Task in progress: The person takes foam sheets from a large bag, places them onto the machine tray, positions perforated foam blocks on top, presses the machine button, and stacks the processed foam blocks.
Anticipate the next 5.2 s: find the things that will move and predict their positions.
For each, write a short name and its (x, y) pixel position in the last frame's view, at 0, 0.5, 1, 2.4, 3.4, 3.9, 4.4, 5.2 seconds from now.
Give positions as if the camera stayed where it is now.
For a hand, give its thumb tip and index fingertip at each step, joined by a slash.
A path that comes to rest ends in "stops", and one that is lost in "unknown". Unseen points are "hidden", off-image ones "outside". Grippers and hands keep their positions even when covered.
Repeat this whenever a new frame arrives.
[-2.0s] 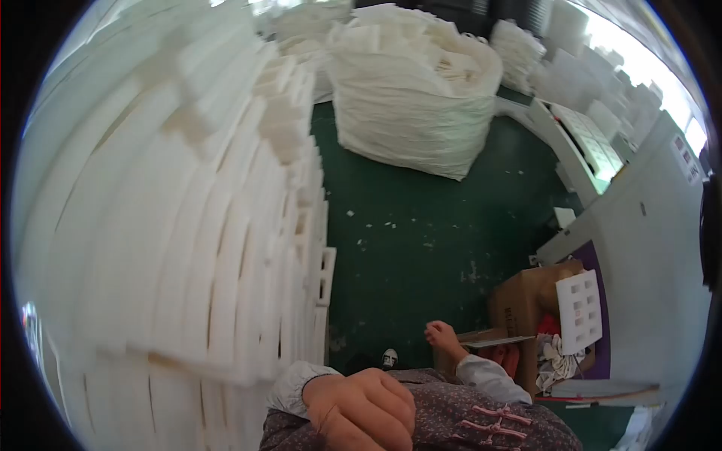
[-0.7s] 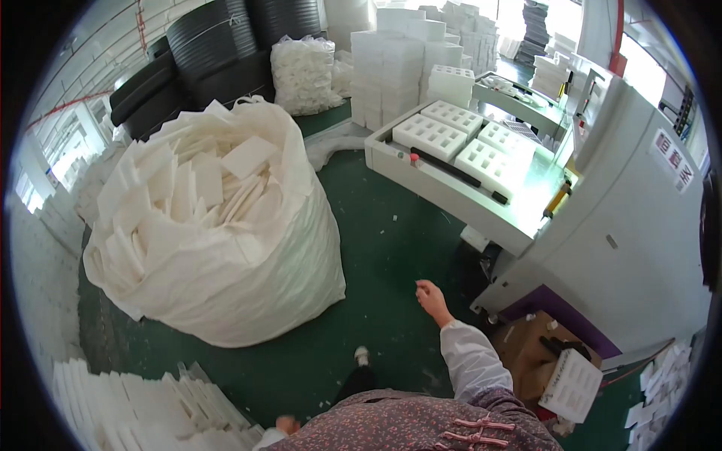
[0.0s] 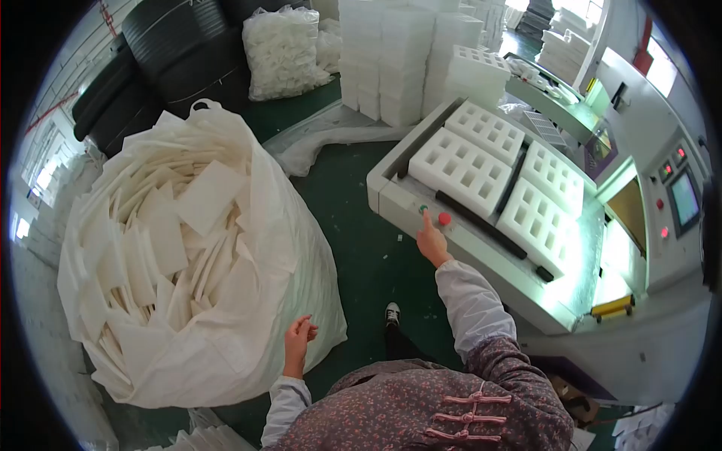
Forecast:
white foam sheet: (210, 197) (210, 197) (210, 197) (210, 197) (210, 197) (219, 197) (227, 180) (233, 182)
left hand: (307, 324)/(311, 320) (331, 263)/(333, 265) (320, 178)/(324, 180) (331, 109)/(333, 113) (302, 130)/(301, 135) (274, 133)/(274, 138) (260, 143)/(259, 148) (252, 152)/(254, 154)
right hand: (422, 235)/(427, 212) (418, 233)/(424, 213) (368, 178)/(375, 163) (333, 144)/(334, 144) (230, 161)/(228, 163) (214, 175)/(209, 178) (223, 150)/(220, 155) (211, 143)/(207, 150)

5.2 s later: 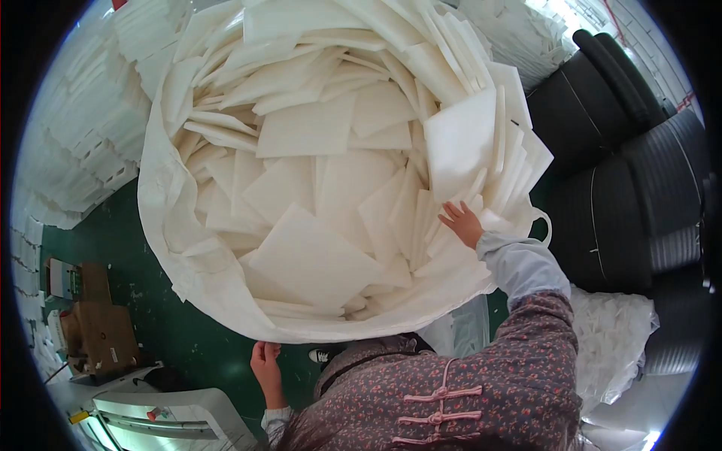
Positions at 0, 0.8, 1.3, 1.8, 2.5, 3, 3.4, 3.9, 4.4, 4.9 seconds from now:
bunch of white foam sheets: (502, 186) (504, 206) (379, 128) (297, 104) (306, 132) (313, 150) (209, 247) (205, 392) outside outside
left hand: (269, 345)/(272, 342) (236, 355)/(237, 347) (214, 374)/(213, 364) (247, 312)/(216, 290) (307, 275)/(292, 271) (245, 281)/(229, 273) (202, 336)/(187, 315) (195, 426)/(185, 407) outside outside
right hand: (455, 228)/(443, 214) (472, 235)/(458, 220) (490, 171)/(472, 124) (400, 143)/(371, 144) unknown

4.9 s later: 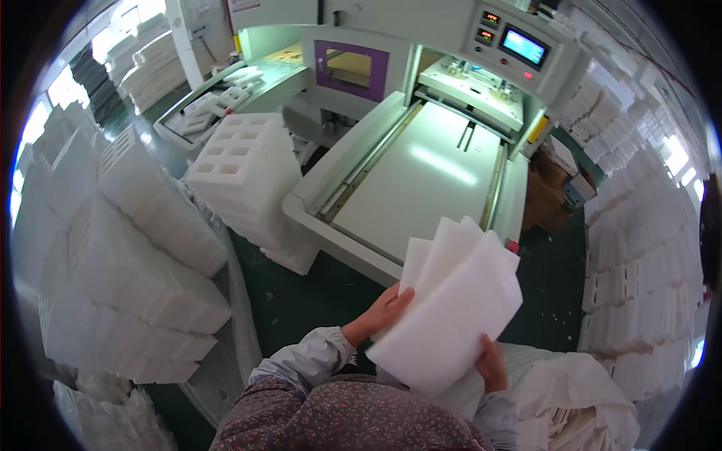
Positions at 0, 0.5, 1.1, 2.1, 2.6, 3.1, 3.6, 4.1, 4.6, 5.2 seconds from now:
bunch of white foam sheets: (449, 310) (368, 239) (302, 183) (364, 124) (376, 86) (420, 105) (384, 113) (394, 77) (340, 110) (340, 122)
white foam sheet: hidden hidden hidden hidden hidden hidden (398, 114) (411, 106) (431, 137) (421, 142)
left hand: (411, 295)/(413, 283) (323, 275)/(312, 233) (276, 239)/(260, 214) (320, 131)/(333, 135) (370, 110)/(356, 100) (401, 110)/(394, 96) (359, 105)/(352, 102) (393, 95)/(377, 82) (319, 114)/(312, 110) (313, 118)/(309, 123)
right hand: (488, 337)/(481, 328) (405, 284)/(407, 260) (352, 210)/(354, 177) (402, 137)/(412, 122) (427, 129)/(438, 127) (436, 150)/(445, 137) (425, 127)/(425, 123) (419, 140)/(413, 115) (449, 134)/(457, 135) (434, 146)/(445, 145)

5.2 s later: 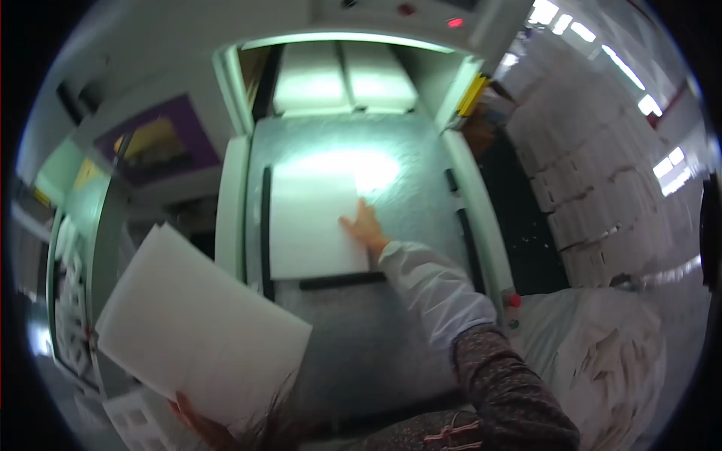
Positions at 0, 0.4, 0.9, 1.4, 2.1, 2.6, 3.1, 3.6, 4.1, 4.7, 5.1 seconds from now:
bunch of white foam sheets: (203, 333) (201, 326) (299, 400) (289, 398) (362, 358) (292, 361) (291, 361) (283, 362) (292, 363) (364, 368) (393, 403)
white foam sheet: (318, 223) (320, 223) (352, 223) stops
white foam sheet: hidden hidden hidden hidden (358, 339) (424, 213) (406, 214) (415, 213) (423, 215) stops
left hand: (180, 393)/(177, 378) (171, 396)/(161, 378) (259, 444)/(241, 416) (319, 435)/(280, 427) (287, 405)/(288, 379) (268, 417)/(257, 395) (269, 414)/(257, 394) (262, 421)/(250, 399) (266, 425)/(255, 399) (312, 410)/(289, 384) (349, 447)/(321, 417)
right hand: (343, 220)/(355, 200) (331, 224)/(349, 199) (392, 389)/(382, 321) (377, 392)/(379, 377) (455, 344)/(438, 306) (474, 224)/(470, 210) (440, 219)/(445, 202) (440, 233)/(443, 219) (432, 237)/(431, 226) (417, 365)/(398, 321) (433, 392)/(442, 335)

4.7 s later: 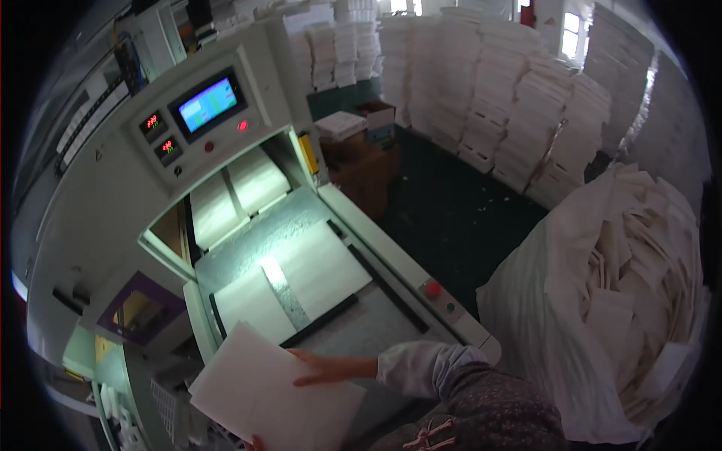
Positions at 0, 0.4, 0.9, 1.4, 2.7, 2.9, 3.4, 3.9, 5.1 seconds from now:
bunch of white foam sheets: (271, 395) (292, 413) (292, 441) (277, 436) outside outside (297, 444) (336, 409) (382, 356)
white foam sheet: hidden hidden (298, 430) (289, 418) (307, 408) (313, 401) (310, 403) stops
left hand: (248, 428)/(239, 417) (271, 447)/(253, 431) outside outside outside outside outside (332, 437)/(296, 428) (358, 405)/(337, 393)
right hand: (298, 383)/(284, 359) (322, 400)/(309, 358) (328, 417)/(313, 377) (315, 420)/(301, 394) (330, 400)/(325, 376) (330, 395)/(324, 371) (327, 432)/(308, 402) (368, 393)/(359, 363) (420, 367)/(409, 357)

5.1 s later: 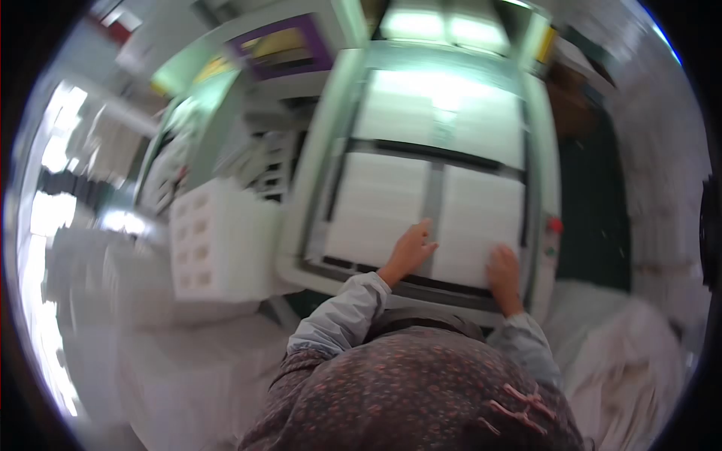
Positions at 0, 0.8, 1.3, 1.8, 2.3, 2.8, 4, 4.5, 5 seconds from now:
perforated white foam block: (197, 240) (207, 203) (392, 82) (395, 95) (394, 96) (395, 102) hidden (396, 100) (396, 100)
perforated white foam block: hidden hidden (212, 249) (212, 249) (212, 249) (212, 249) (361, 115) (501, 92) (490, 113)
left hand: (428, 243)/(423, 218) (246, 237)/(227, 233) (350, 110)/(337, 99) (362, 117)/(361, 117) (361, 118)/(356, 106) (328, 132)/(320, 119) (377, 210)/(368, 183) (463, 112)/(452, 102) (463, 130)/(452, 123)
right hand: (492, 267)/(495, 250) (363, 225)/(363, 201) (426, 109)/(427, 107) (419, 111)/(428, 111) (417, 113)/(435, 111) (420, 117)/(430, 110) (376, 199)/(384, 174) (536, 124)/(529, 124) (515, 140)/(521, 138)

